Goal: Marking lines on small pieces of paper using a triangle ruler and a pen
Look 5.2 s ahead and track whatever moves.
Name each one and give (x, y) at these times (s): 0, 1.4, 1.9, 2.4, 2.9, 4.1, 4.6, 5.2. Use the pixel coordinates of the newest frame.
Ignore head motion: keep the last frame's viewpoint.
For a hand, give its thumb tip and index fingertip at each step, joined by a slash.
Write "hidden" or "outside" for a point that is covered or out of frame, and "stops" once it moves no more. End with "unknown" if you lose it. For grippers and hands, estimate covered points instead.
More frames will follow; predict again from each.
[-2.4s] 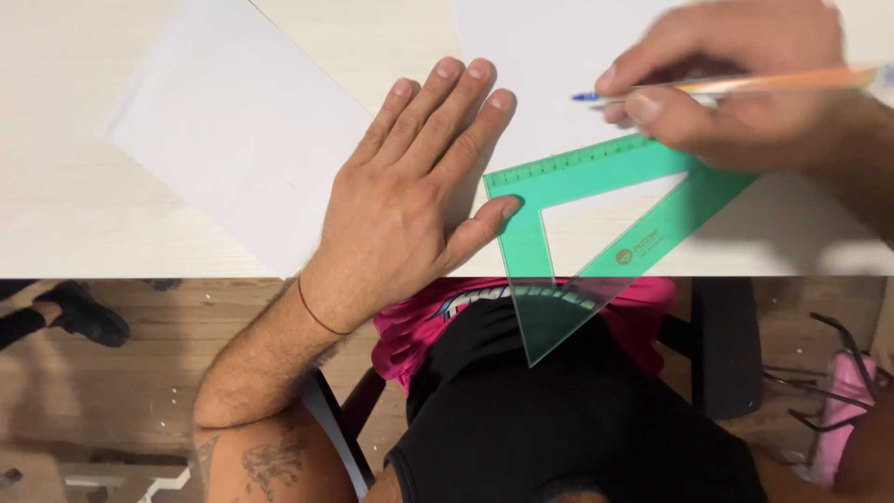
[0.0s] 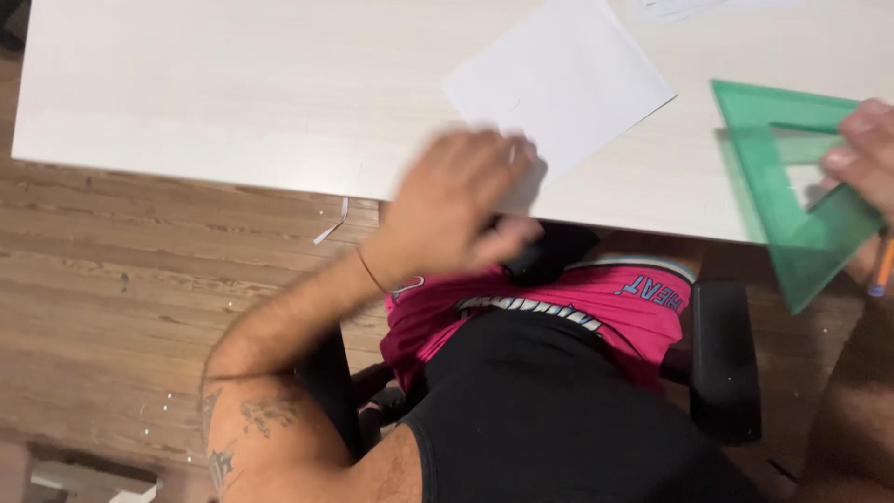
green triangle ruler: (799, 175) (587, 134) (586, 132) (583, 129) (586, 128) (647, 236) (655, 217) (618, 196)
orange pen with blue tip: (886, 258) (656, 171) (656, 168) (698, 75) (664, 59) (727, 275) (716, 267) (672, 271)
small white paper sheet: (559, 91) (598, 133) (598, 133) (598, 133) (598, 133) (607, 139) (617, 94) (613, 105)
left hand: (534, 226)/(533, 152) (530, 205)/(525, 127) (531, 202)/(525, 124) (535, 202)/(528, 125) (536, 199)/(531, 126) (529, 212)/(540, 109) (532, 156)/(552, 59) (553, 173)/(549, 90)
right hand: (818, 203)/(835, 155) (587, 211)/(599, 152) (587, 206)/(598, 154) (679, 88)/(651, 74) (604, 103)/(583, 99) (719, 274)/(660, 235) (689, 248)/(669, 229) (621, 275)/(630, 242)

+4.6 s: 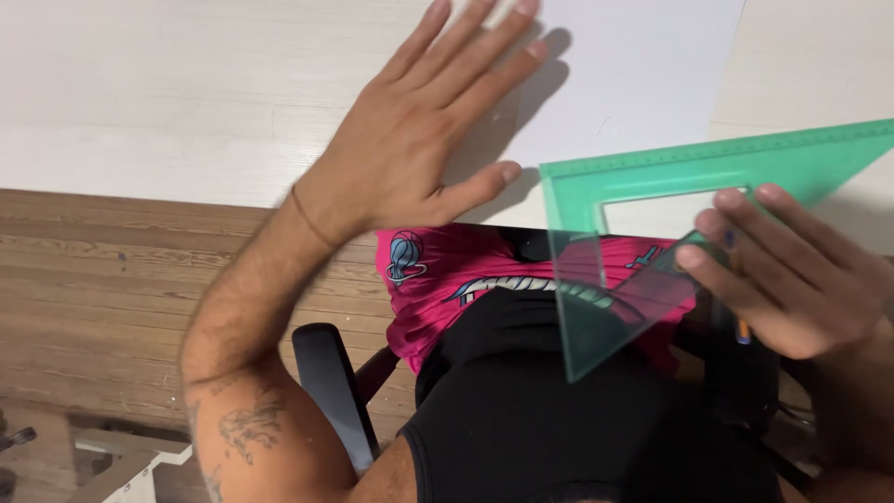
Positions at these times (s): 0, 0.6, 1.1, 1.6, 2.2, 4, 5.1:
green triangle ruler: (668, 224) (626, 202) (618, 191) (617, 190) (612, 189) (624, 188) (617, 192)
orange pen with blue tip: (738, 286) (685, 281) (679, 270) (682, 269) (676, 268) (850, 181) (821, 109)
left hand: (523, 172)/(544, 44) (549, 182)/(542, 78) (545, 171)/(542, 70) (547, 174)/(542, 73) (544, 173)/(546, 74) (547, 179)/(555, 72) (542, 187)/(548, 80)
right hand: (706, 259)/(684, 242) (628, 281)/(639, 247) (628, 270)/(633, 239) (633, 269)/(633, 239) (632, 269)/(627, 239) (815, 196)/(792, 139) (769, 104)/(761, 101)

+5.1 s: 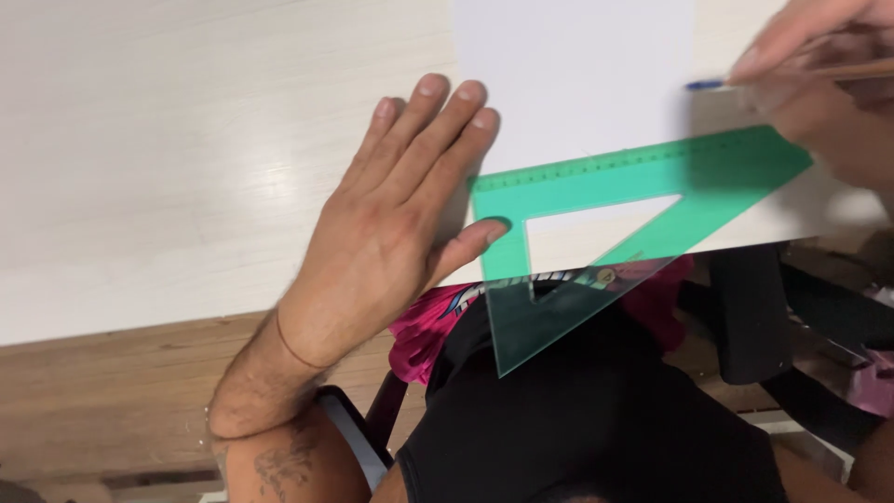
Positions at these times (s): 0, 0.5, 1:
orange pen with blue tip: (810, 77) (671, 112) (680, 113)
right hand: (747, 76)/(738, 76) (573, 151)/(542, 161) (589, 147)/(569, 174)

